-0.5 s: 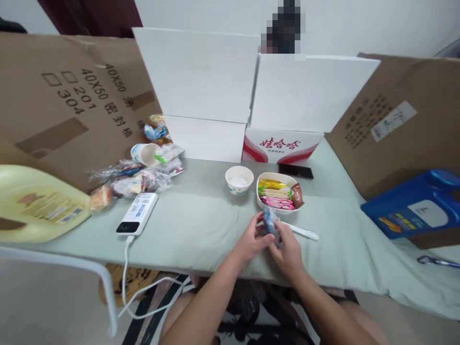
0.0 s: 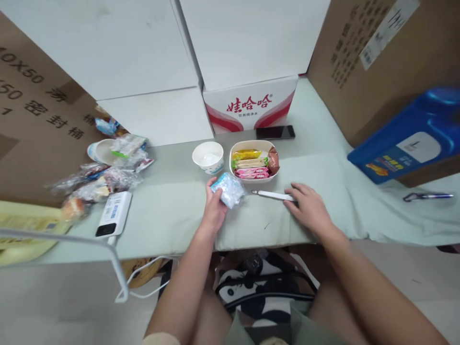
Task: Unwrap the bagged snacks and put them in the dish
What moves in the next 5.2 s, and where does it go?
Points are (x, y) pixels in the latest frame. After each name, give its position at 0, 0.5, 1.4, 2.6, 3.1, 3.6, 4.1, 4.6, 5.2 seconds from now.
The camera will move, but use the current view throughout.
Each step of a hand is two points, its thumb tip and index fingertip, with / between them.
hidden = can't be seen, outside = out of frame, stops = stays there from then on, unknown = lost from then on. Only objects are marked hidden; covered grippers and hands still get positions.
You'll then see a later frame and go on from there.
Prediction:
blue snack packet: (228, 189) (233, 186) (226, 203) (244, 211) (245, 210) (244, 209) (245, 206) (246, 198) (255, 137)
clear plastic wrap: (232, 191) (237, 187) (227, 201) (230, 213) (230, 229) (230, 235) (224, 232) (233, 236) (231, 218)
white craft knife: (275, 196) (261, 194) (269, 195) (280, 198) stops
left hand: (226, 187)/(215, 179) (246, 195)/(227, 177) (208, 194)/(213, 189) (196, 217)/(199, 220) (217, 216)/(213, 199) (224, 201)/(221, 208) (221, 197)/(215, 203) (231, 200)/(227, 206) (217, 192)/(214, 197)
right hand: (287, 198)/(285, 191) (274, 199)/(271, 207) (283, 199)/(276, 189) (272, 221)/(263, 222) (264, 226)/(255, 224) (257, 215)/(253, 213) (252, 215)/(243, 201) (258, 206)/(246, 194) (260, 134)/(255, 134)

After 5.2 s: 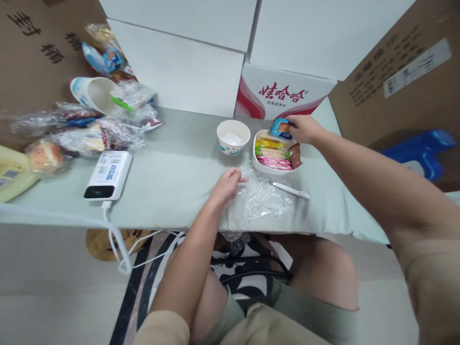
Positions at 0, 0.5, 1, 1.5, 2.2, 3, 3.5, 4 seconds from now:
blue snack packet: (282, 128) (276, 137) (282, 136) stops
clear plastic wrap: (260, 199) (258, 201) (249, 203) (267, 202) (281, 204) (275, 203) (274, 205) (268, 203)
left hand: (241, 173)/(239, 177) (241, 171)/(239, 177) (236, 179)/(229, 169) (239, 202)/(236, 196) (254, 218)/(247, 212) (243, 189)/(233, 194) (243, 192)/(231, 192) (234, 185)/(226, 177)
right hand: (290, 128)/(282, 126) (286, 135)/(279, 129) (282, 228)/(275, 215) (297, 227)/(293, 217) (316, 203)/(318, 203) (314, 204)/(312, 200) (310, 206)/(307, 201) (305, 210)/(301, 199)

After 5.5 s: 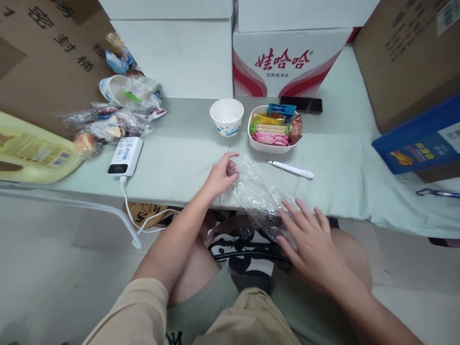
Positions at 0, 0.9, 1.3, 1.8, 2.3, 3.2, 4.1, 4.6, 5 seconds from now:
clear plastic wrap: (259, 196) (249, 179) (254, 186) (251, 181) (252, 170) (256, 174) (254, 171) (253, 171) (223, 145)
left hand: (236, 175)/(239, 156) (244, 162)/(244, 161) (237, 159)/(239, 169) (241, 175)/(236, 149) (242, 162)/(242, 160) (241, 171)/(239, 169) (255, 168)/(254, 164) (260, 174)/(252, 167) (221, 148)/(210, 144)
right hand: (281, 228)/(274, 206) (263, 169)/(262, 166) (275, 173)/(269, 178) (262, 174)/(271, 150) (263, 169)/(265, 169) (275, 168)/(273, 173) (258, 173)/(259, 169) (254, 173)/(259, 164) (266, 164)/(267, 161)

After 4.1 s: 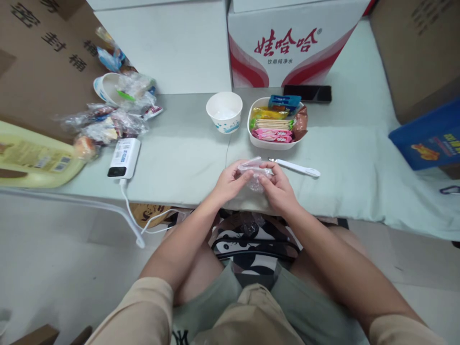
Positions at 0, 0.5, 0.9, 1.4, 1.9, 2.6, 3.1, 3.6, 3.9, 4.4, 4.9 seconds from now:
clear plastic wrap: (254, 174) (253, 174) (220, 146) hidden hidden (227, 112) stops
yellow snack packet: (101, 132) (101, 132) (101, 132) (101, 132) (101, 132) (98, 132) (89, 113) (77, 85) (67, 62) (243, 170) (230, 154)
clear plastic wrap: (103, 131) (103, 131) (103, 131) (103, 131) (103, 131) (98, 131) (90, 112) (79, 85) (69, 62) (244, 168) (231, 154)
left hand: (255, 171)/(255, 165) (260, 177)/(253, 168) (219, 149)/(207, 145) (234, 119)/(236, 121) (241, 104)/(242, 100) (150, 129)/(137, 126) unknown
right hand: (258, 175)/(260, 170) (254, 175)/(261, 165) (267, 165)/(268, 162) (269, 161)/(265, 161) (260, 165)/(257, 165) (240, 184)/(238, 187) (242, 188)/(240, 191) (241, 188)/(238, 192) (243, 187)/(240, 187) (253, 185)/(254, 165) (254, 186)/(244, 181)

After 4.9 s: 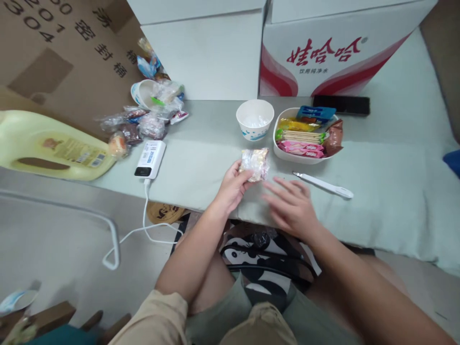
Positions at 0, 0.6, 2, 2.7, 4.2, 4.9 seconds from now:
white craft knife: (324, 186) (295, 190) (316, 175) (352, 189) stops
yellow snack packet: (254, 164) (257, 162) (263, 173) (277, 189) (282, 180) (283, 187)
clear plastic wrap: (255, 164) (261, 162) (264, 172) (269, 183) (272, 179) (274, 185)
left hand: (255, 170)/(249, 159) (261, 173)/(245, 158) (254, 169)/(245, 166) (250, 164)/(246, 160) (244, 168)/(243, 172) (245, 179)/(243, 182)
right hand: (278, 200)/(267, 193) (299, 191)/(297, 187) (311, 181)/(307, 171) (287, 191)/(284, 173) (299, 183)/(294, 185) (304, 191)/(301, 191)

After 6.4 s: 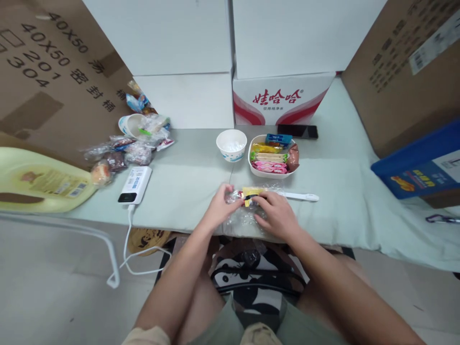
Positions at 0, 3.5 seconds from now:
left hand: (243, 199)/(235, 193) (234, 194)/(241, 198)

